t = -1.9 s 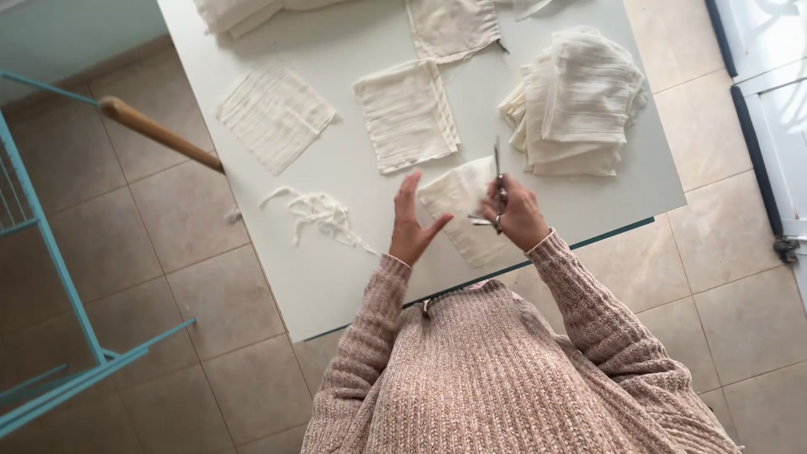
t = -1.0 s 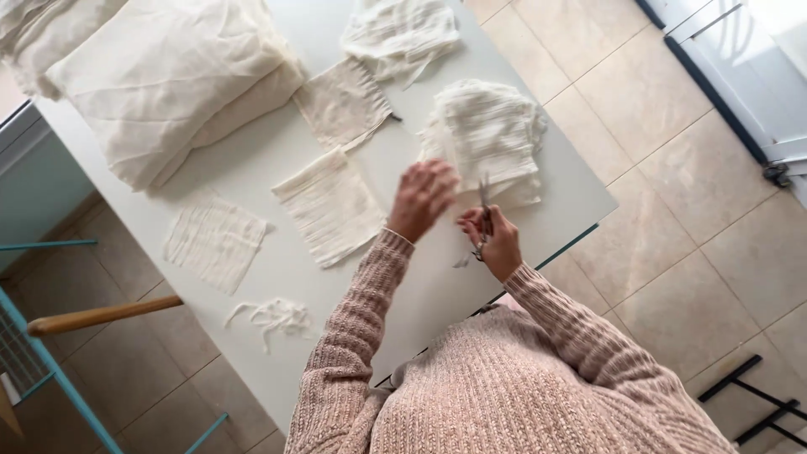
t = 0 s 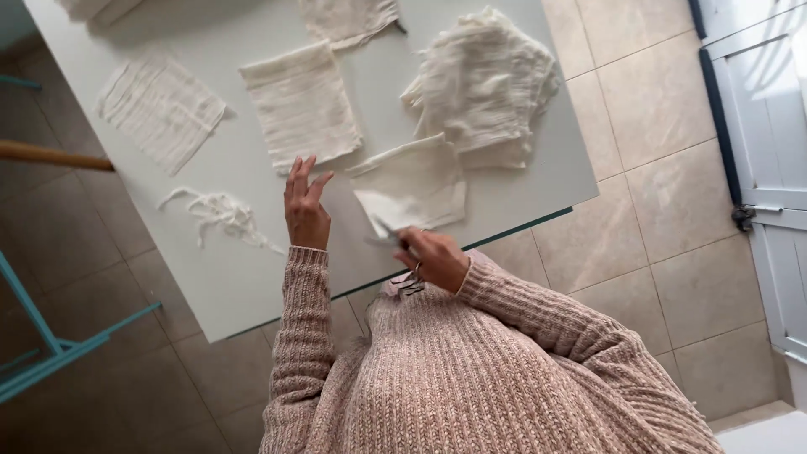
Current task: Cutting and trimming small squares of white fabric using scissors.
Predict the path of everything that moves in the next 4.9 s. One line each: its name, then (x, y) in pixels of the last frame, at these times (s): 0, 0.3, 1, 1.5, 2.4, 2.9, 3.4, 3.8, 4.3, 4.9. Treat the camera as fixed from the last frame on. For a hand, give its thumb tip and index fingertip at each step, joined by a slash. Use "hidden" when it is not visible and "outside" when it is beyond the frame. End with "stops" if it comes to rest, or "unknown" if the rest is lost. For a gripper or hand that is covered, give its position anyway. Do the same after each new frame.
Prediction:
metal scissors: (398, 243) (474, 208) (391, 220) (345, 240) (419, 313) (408, 280) (351, 254) (355, 218) (400, 242) (386, 319)
white fabric square: (411, 187) (390, 214) (347, 231) (349, 240) (362, 229) (359, 235) (373, 283) (355, 231) (367, 229) (373, 223)
left hand: (314, 188)/(330, 175) (376, 260)/(382, 247) (317, 283)/(301, 271) (365, 285)/(369, 289) (362, 292)/(370, 293) (369, 293)/(372, 296) (352, 304)/(362, 300) (332, 307)/(349, 302) (352, 302)/(352, 286) (352, 284)/(354, 286)
right hand: (396, 247)/(403, 238) (464, 203)/(464, 206) (391, 224)/(392, 217) (335, 254)/(336, 230) (409, 337)/(416, 329) (402, 268)/(410, 270) (341, 239)/(345, 240) (350, 212)/(346, 212) (406, 239)/(395, 236) (384, 339)/(389, 339)

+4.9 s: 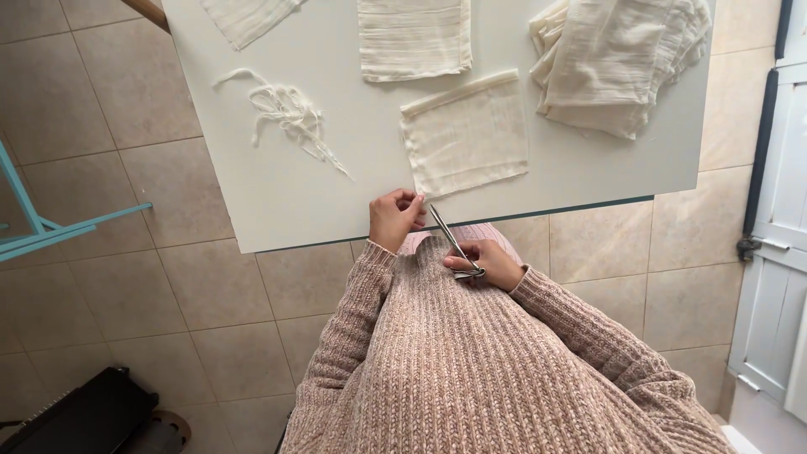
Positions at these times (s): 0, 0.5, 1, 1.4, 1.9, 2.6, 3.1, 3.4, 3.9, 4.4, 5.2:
metal scissors: (453, 242) (440, 234) (440, 233) (439, 229) (437, 215) (439, 224) (435, 211) (436, 211) (436, 208) (432, 201) (426, 186)
right hand: (448, 262)/(451, 264) (427, 250)/(431, 254) (427, 255)/(438, 267) (425, 249)/(438, 262) (421, 233)/(436, 250) (427, 241)/(440, 261) (424, 230)/(436, 247) (425, 231)/(436, 247) (423, 226)/(436, 242) (421, 221)/(436, 236) (414, 202)/(428, 218)

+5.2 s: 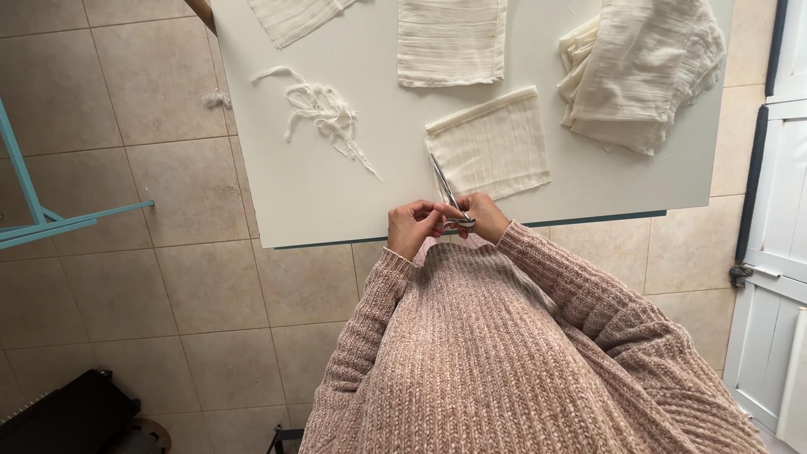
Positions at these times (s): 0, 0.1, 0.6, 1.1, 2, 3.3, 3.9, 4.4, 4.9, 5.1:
metal scissors: (449, 193) (449, 190) (446, 183) (442, 172) (483, 158) (507, 243) (472, 245) (470, 248) (467, 242) (466, 241)
white fabric square: (489, 146) (490, 146) (491, 148) (491, 147) (495, 152) (476, 155) stops
thin white fabric strip: (436, 187) (437, 186) (437, 185) (436, 179) (358, 152) stops
left hand: (438, 209)/(439, 209) (437, 210)/(439, 209) (439, 211)/(441, 209) (442, 213)/(442, 213) (400, 184)/(394, 158) (424, 193)/(425, 178) (454, 222)/(454, 222) stops
right hand: (437, 208)/(449, 225) (436, 205)/(449, 222) (433, 201)/(449, 216) (432, 191)/(448, 209) (468, 174)/(488, 143) (488, 262)/(495, 251) (463, 264)/(469, 265) (457, 267)/(469, 273) (454, 259)/(465, 268) (456, 258)/(465, 267)

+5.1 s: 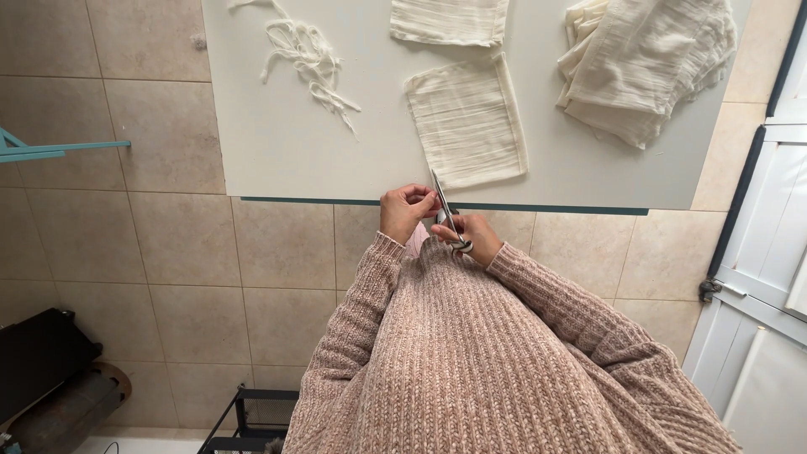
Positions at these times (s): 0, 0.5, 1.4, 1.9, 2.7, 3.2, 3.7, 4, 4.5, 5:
metal scissors: (448, 212) (445, 204) (443, 191) (444, 191) (438, 180) (438, 171) (437, 163) (436, 157) (433, 150) (432, 142)
left hand: (433, 194)/(433, 192) (434, 197)/(434, 194) (435, 197)/(433, 196) (429, 176)/(429, 174) (428, 179)/(429, 178) (429, 181)/(430, 180) (425, 181)/(429, 181) (429, 182)/(431, 183) (430, 179)/(432, 184) (435, 185)/(436, 185)
right hand: (435, 228)/(443, 240) (431, 222)/(440, 234) (430, 207)/(441, 223) (429, 205)/(437, 223) (424, 200)/(439, 217) (424, 189)/(437, 206) (425, 182)/(437, 196) (425, 177)/(438, 189) (423, 170)/(435, 185) (418, 161)/(430, 178)

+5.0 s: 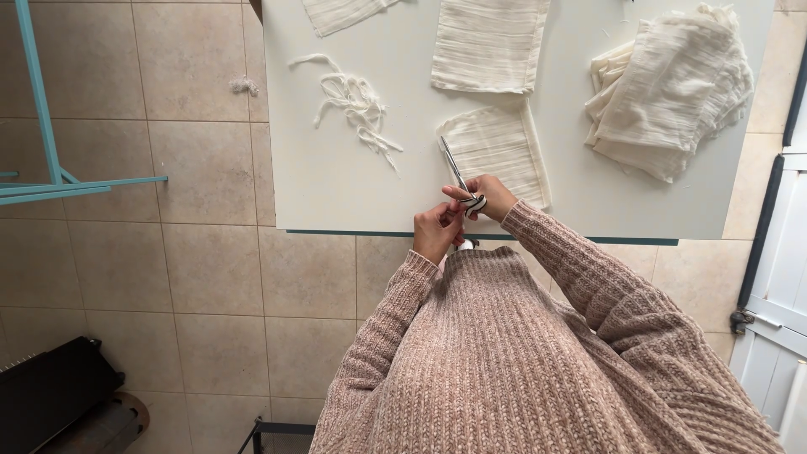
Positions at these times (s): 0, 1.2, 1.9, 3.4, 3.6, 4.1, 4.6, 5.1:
metal scissors: (458, 174) (456, 161) (450, 155) (457, 162) (490, 167) (547, 171) (585, 173) (576, 180)
white fabric square: (494, 159) (495, 154) (495, 154) (512, 151) (512, 146) (512, 146) (506, 155) (518, 110)
thin white fabric strip: (456, 189) (461, 199) (455, 196) (436, 164) (424, 175) (399, 177) (376, 178) (376, 178)
left hand: (460, 214)/(461, 213) (463, 216)/(463, 216) (460, 216)/(460, 216) (443, 132)/(441, 131) (409, 127)/(407, 127) (436, 162)/(435, 128) (477, 136)/(463, 104) (500, 85)/(508, 65)
right hand: (444, 192)/(455, 207) (441, 177)/(452, 191) (434, 169)/(446, 185) (442, 175)/(450, 191) (472, 175)/(476, 183) (523, 181)/(552, 169) (590, 196)/(593, 159) (512, 174)/(506, 164)

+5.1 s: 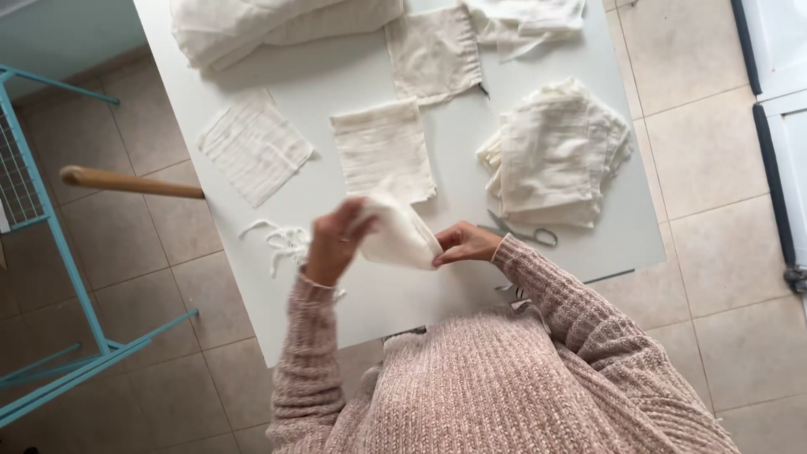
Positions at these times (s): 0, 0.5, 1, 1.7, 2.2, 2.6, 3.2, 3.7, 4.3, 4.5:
metal scissors: (517, 233) (517, 233) (517, 233) (517, 233) (517, 233) (525, 241) (536, 252) (544, 251) (501, 304) (514, 262)
white fabric square: (398, 232) (363, 101) (383, 161) stops
white fabric square: (557, 151) (557, 151) (557, 151) (543, 148) (552, 159) (495, 269) (449, 257) (438, 256) (447, 256) (438, 244)
left hand: (379, 216)/(377, 201) (329, 122)/(333, 113) (405, 184)/(411, 158) (491, 174)/(491, 145) (534, 187)/(548, 173) (474, 249)/(476, 237) (481, 324)/(483, 295) (409, 285)/(410, 275) (406, 293)/(405, 282) (425, 279)/(426, 270)
right hand: (434, 265)/(426, 258) (405, 114)/(396, 106) (458, 109)/(433, 87) (544, 201)/(552, 181) (560, 186)/(556, 184) (508, 232)/(509, 228) (539, 260)/(546, 249) (547, 268)/(554, 253) (488, 329)/(496, 302) (496, 268)/(507, 260)

